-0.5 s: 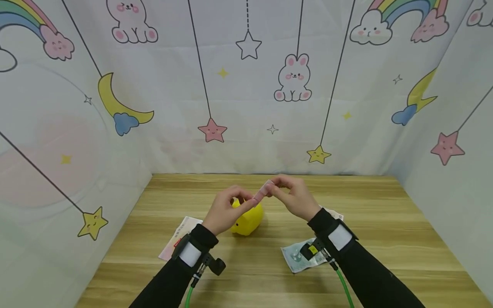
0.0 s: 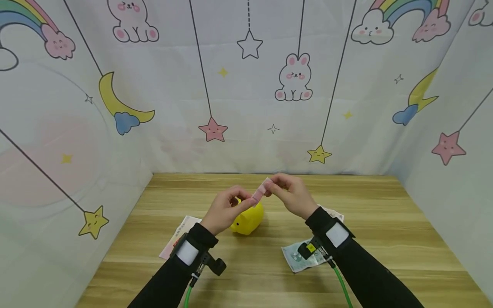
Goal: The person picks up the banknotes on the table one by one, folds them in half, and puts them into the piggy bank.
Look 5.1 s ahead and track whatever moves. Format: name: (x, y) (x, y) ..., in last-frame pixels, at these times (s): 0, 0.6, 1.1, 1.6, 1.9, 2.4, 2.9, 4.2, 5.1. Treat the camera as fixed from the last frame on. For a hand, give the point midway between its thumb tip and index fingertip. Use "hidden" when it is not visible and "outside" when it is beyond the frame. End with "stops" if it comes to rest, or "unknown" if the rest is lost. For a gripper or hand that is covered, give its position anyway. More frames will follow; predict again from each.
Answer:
folded pink banknote: (261, 191) (259, 191) (252, 194) (245, 198) (244, 199) hidden hidden hidden hidden
left hand: (248, 200) (246, 198) (239, 200) (238, 207) (238, 208) stops

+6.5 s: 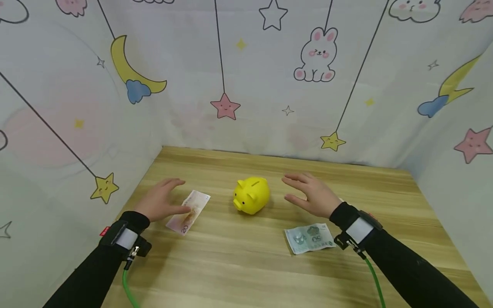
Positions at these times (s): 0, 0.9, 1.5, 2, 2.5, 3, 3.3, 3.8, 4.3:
left hand: (185, 195) (171, 225) (173, 225) (178, 223) (181, 226) (183, 226) (183, 227) (181, 225) (171, 211)
right hand: (280, 188) (278, 196) stops

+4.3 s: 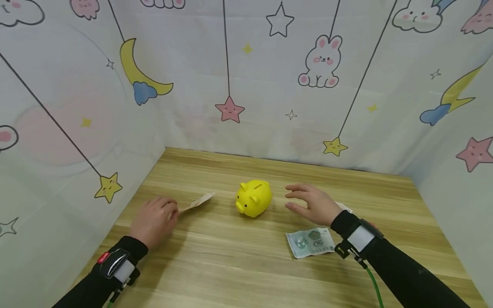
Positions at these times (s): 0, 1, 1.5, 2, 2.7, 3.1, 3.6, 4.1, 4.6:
brown and lilac banknote: (195, 204) (240, 180) (252, 178) (251, 178) (255, 178) (260, 177) (269, 177) (276, 174) (273, 172)
left hand: (174, 211) (210, 177) (221, 176) (224, 177) (226, 176) (231, 174) unknown
right hand: (281, 201) (270, 189) (281, 177) (278, 167) (277, 171) (281, 171) (292, 172) (301, 170) (298, 170)

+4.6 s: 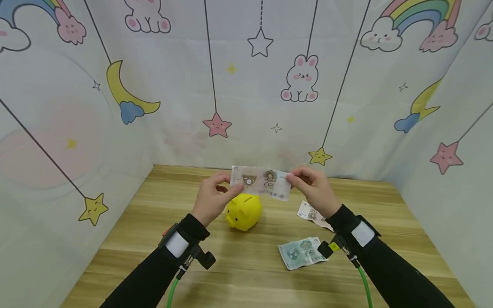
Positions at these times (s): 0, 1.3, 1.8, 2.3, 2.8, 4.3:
left hand: (237, 184) (251, 186) (255, 187) (254, 185) (253, 182) (249, 175)
right hand: (284, 179) (272, 180) (270, 179) (265, 180) (264, 181) (271, 184)

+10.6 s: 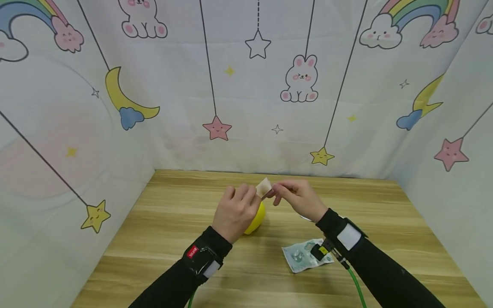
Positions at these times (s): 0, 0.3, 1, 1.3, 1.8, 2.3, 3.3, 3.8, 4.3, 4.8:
brown and lilac banknote: (263, 188) (263, 189) (264, 191) (264, 193) (261, 197) (262, 195) (267, 192) (267, 192) (268, 195) (268, 197)
left hand: (249, 193) (250, 195) (256, 200) (253, 189) (256, 188) (256, 188) (255, 196) (255, 198) (256, 202) (257, 197)

